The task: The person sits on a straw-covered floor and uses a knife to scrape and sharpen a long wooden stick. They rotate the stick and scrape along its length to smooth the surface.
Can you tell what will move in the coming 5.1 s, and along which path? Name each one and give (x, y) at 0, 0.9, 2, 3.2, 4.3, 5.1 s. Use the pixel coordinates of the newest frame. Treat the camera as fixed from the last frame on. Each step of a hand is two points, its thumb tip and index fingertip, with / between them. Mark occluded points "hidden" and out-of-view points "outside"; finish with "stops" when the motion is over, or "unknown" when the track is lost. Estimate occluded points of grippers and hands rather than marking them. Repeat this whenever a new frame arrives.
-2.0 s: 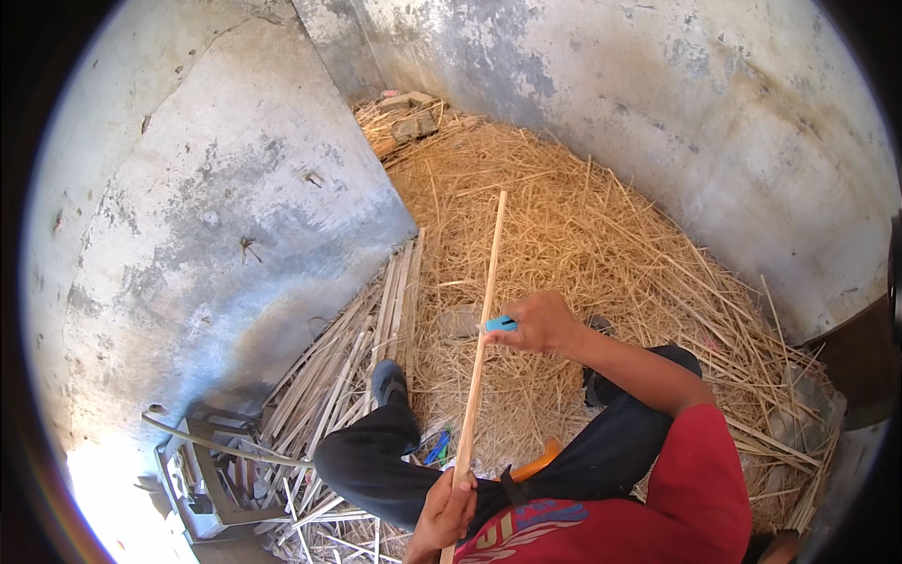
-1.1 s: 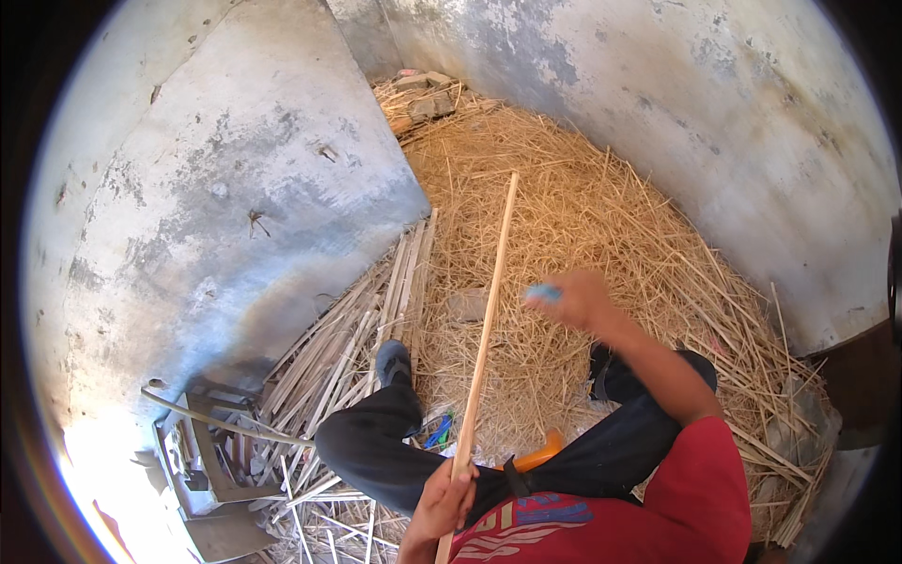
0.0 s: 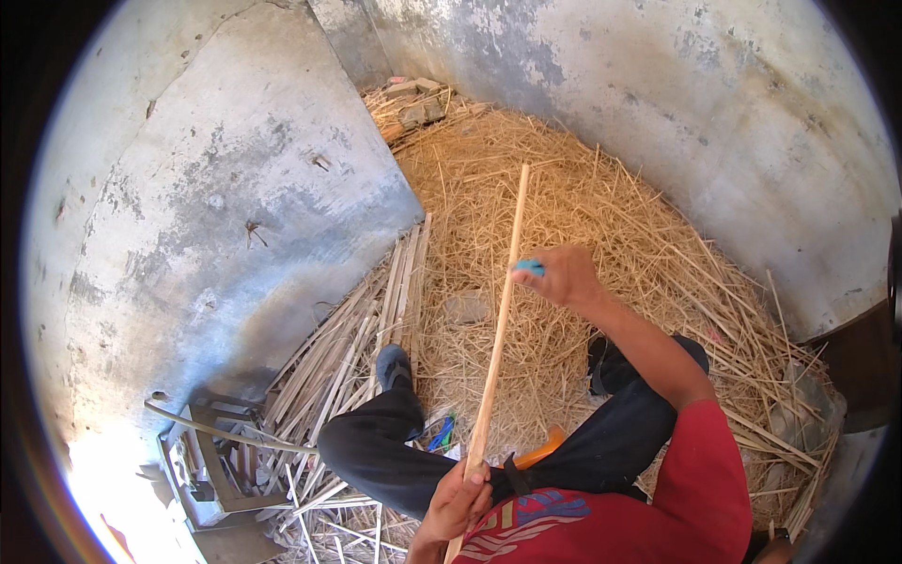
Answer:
long wooden stick: (492, 381) (481, 383) (487, 372) (526, 379) (266, 226) (492, 286)
blue utility knife: (536, 268) (517, 302) (521, 327) (585, 222) (571, 268) (572, 231)
left hand: (476, 469)/(485, 478) (472, 480)/(480, 484) (467, 455)/(486, 463) (497, 486)/(499, 489) (272, 216)/(288, 204) (530, 397)/(528, 388)
right hand: (507, 297)/(531, 283) (502, 303)/(530, 289) (504, 337)/(535, 317) (564, 231)/(587, 234) (551, 242)/(551, 274) (558, 197)/(550, 221)

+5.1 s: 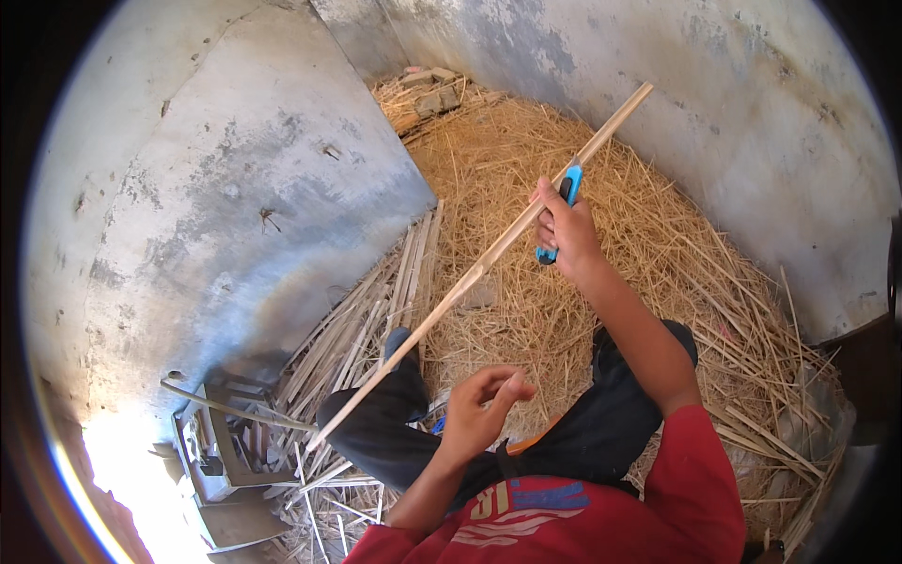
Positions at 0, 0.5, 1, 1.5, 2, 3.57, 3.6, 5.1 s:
long wooden stick: (479, 268) (464, 298) (327, 351) (345, 302) (347, 265) (319, 239) (319, 237) (319, 217)
blue utility knife: (560, 214) (549, 247) (668, 356) hidden hidden hidden hidden hidden
long machete with wooden handle: hidden hidden hidden (687, 391) (690, 390) (423, 290) (422, 289) (441, 330)
left hand: (511, 378)/(512, 369) (314, 402)/(345, 386) (189, 421)/(230, 418) (263, 297)/(304, 313) (326, 241)/(352, 266) (289, 240)/(337, 243) (292, 237)/(339, 241) (299, 210)/(327, 223)
right hand: (545, 181)/(537, 205) (533, 217)/(526, 238) (657, 347)/(646, 348) (618, 420)/(625, 421) (684, 427)/(701, 426) (430, 363)/(440, 369) (428, 363)/(438, 369) (439, 370)/(443, 368)

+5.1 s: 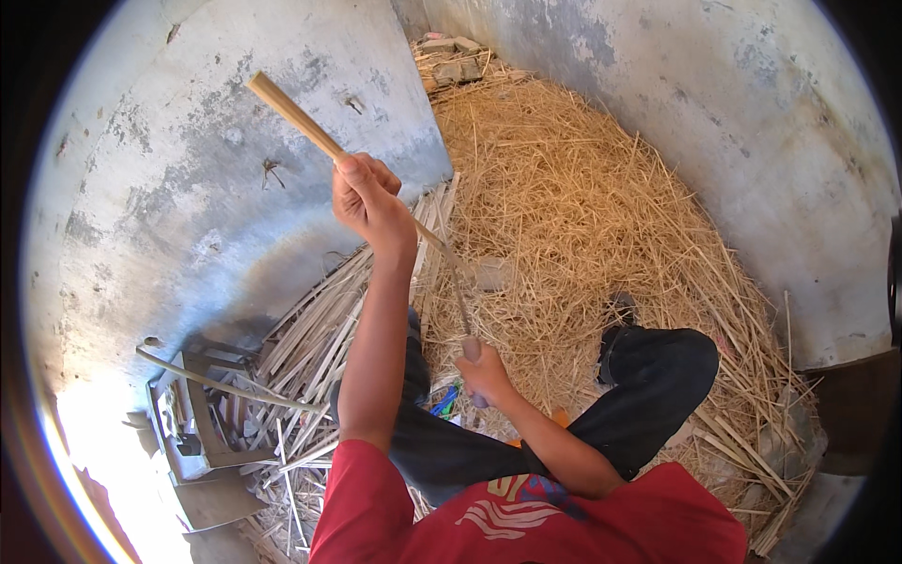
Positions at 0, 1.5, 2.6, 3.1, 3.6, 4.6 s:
long wooden stick: (366, 176) (338, 226) (354, 194) (342, 193) (335, 198) (327, 213)
long machete with wooden handle: (465, 317) (408, 261) (439, 284) (453, 308) (407, 245) (388, 251)
left hand: (343, 163)/(374, 185) (302, 213)/(338, 227) (310, 182)/(345, 200) (301, 172)/(337, 189) (289, 198)/(333, 209) (285, 206)/(326, 219)
right hand: (460, 361)/(463, 359) (427, 355)/(432, 349) (444, 348)/(449, 342) (446, 336)/(448, 331) (400, 331)/(402, 325) (407, 341)/(402, 334)

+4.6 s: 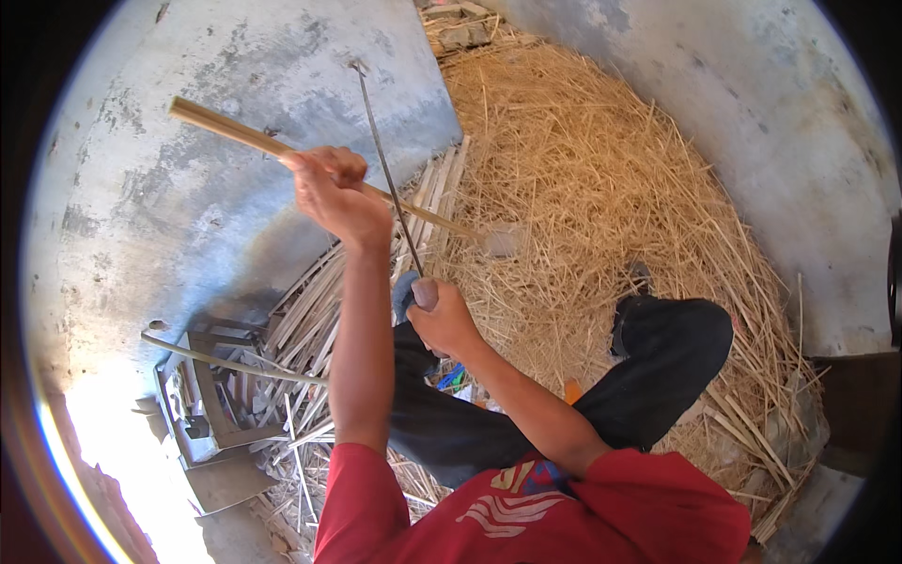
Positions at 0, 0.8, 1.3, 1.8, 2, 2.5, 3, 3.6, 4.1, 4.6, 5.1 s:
long wooden stick: (331, 169) (380, 118) (420, 97) (422, 106) (420, 105) (350, 137) (345, 145) (340, 143) (347, 153) (333, 154) (340, 150)
long machete with wooden handle: (399, 211) (460, 234) (467, 203) (482, 236) (468, 215) (467, 247) (454, 282) (470, 261) (400, 200) (473, 258) (471, 275)
left hand: (284, 162)/(331, 176) (370, 94)/(405, 124) (399, 65)/(426, 104) (395, 68)/(425, 102) (393, 69)/(422, 106) (306, 113)/(342, 136) (292, 127)/(340, 144) (280, 129)/(331, 141) (276, 136)/(328, 151) (256, 133)/(300, 145) (279, 131)/(325, 143)
right hand: (418, 308)/(414, 300) (462, 296)/(462, 294) (456, 284)/(466, 276) (471, 307)/(477, 301) (459, 306)/(472, 299) (471, 298)/(475, 300) (452, 312)/(454, 310) (462, 315)/(466, 309) (418, 307)/(418, 298) (468, 312)/(476, 311) (468, 301)/(467, 296)

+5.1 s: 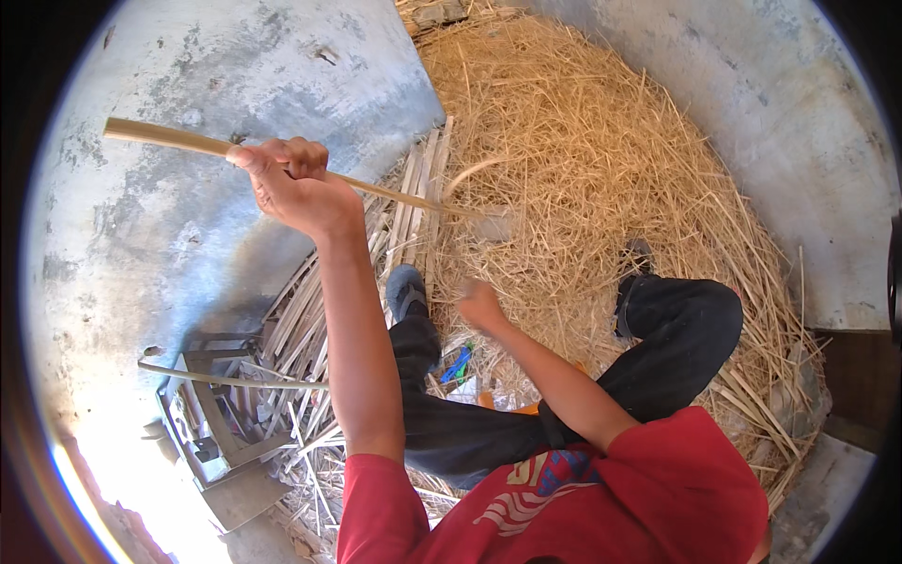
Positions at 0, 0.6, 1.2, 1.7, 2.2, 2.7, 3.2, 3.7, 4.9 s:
long wooden stick: (303, 166) (371, 99) (380, 89) (352, 93) (345, 123) (320, 156) (325, 132) (348, 116) (350, 108)
long machete with wooden handle: (465, 271) (455, 206) (499, 251) (502, 270) (388, 181) (376, 186) (376, 154) (406, 157) (412, 159)
left hand: (229, 158)/(286, 160) (329, 55)/(373, 96) (332, 45)/(368, 81) (297, 50)/(337, 92) (263, 94)/(311, 116) (247, 135)/(294, 155) (270, 109)/(312, 130) (308, 81)/(348, 121) (287, 89)/(341, 109)
right hand: (464, 299)/(463, 293) (463, 296)/(475, 288) (487, 280)/(498, 287) (494, 298)/(491, 297) (412, 291)/(410, 286) (398, 294)/(390, 281) (406, 284)/(402, 283) (434, 287)/(428, 286) (429, 256)/(429, 252)

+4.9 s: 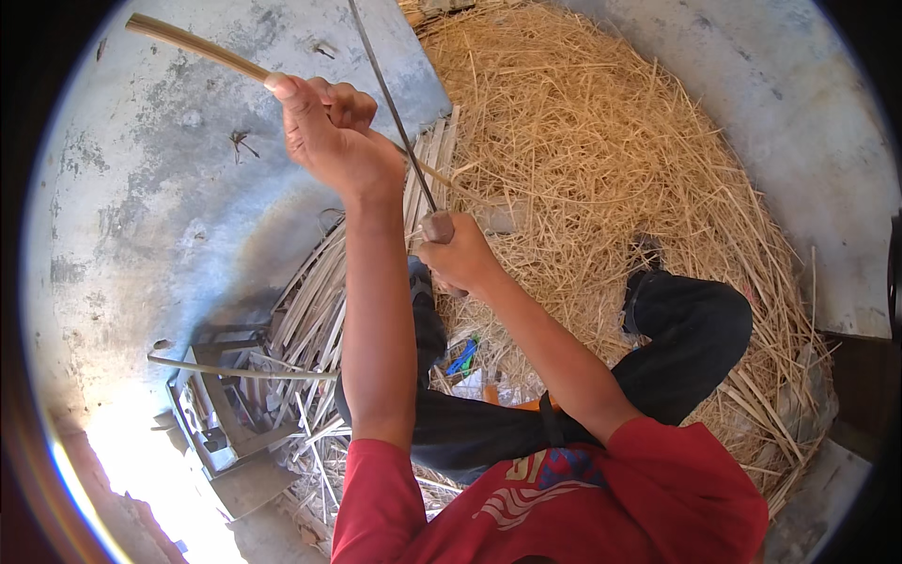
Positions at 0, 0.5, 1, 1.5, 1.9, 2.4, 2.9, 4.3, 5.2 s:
long wooden stick: (331, 107) (312, 116) (299, 153) (295, 154) (308, 132) (317, 118) (336, 109) (289, 151) (390, 65)
long machete with wooden handle: (410, 152) (480, 242) (420, 208) (425, 193) (452, 217) (478, 235) (504, 267) (420, 207) (486, 209)
left hand: (262, 94)/(324, 108) (236, 103)/(300, 122) (210, 148)/(268, 163) (214, 153)/(274, 162) (224, 132)/(290, 142) (241, 110)/(309, 126) (241, 97)/(305, 121) (223, 143)/(285, 151) (325, 32)/(390, 67)
right hand: (429, 251)/(428, 247) (477, 289)/(484, 287) (421, 278)/(414, 274) (418, 260)/(419, 261) (449, 257)/(452, 262) (474, 278)/(477, 279) (492, 307)/(491, 302) (428, 279)/(433, 279) (476, 272)/(483, 270)

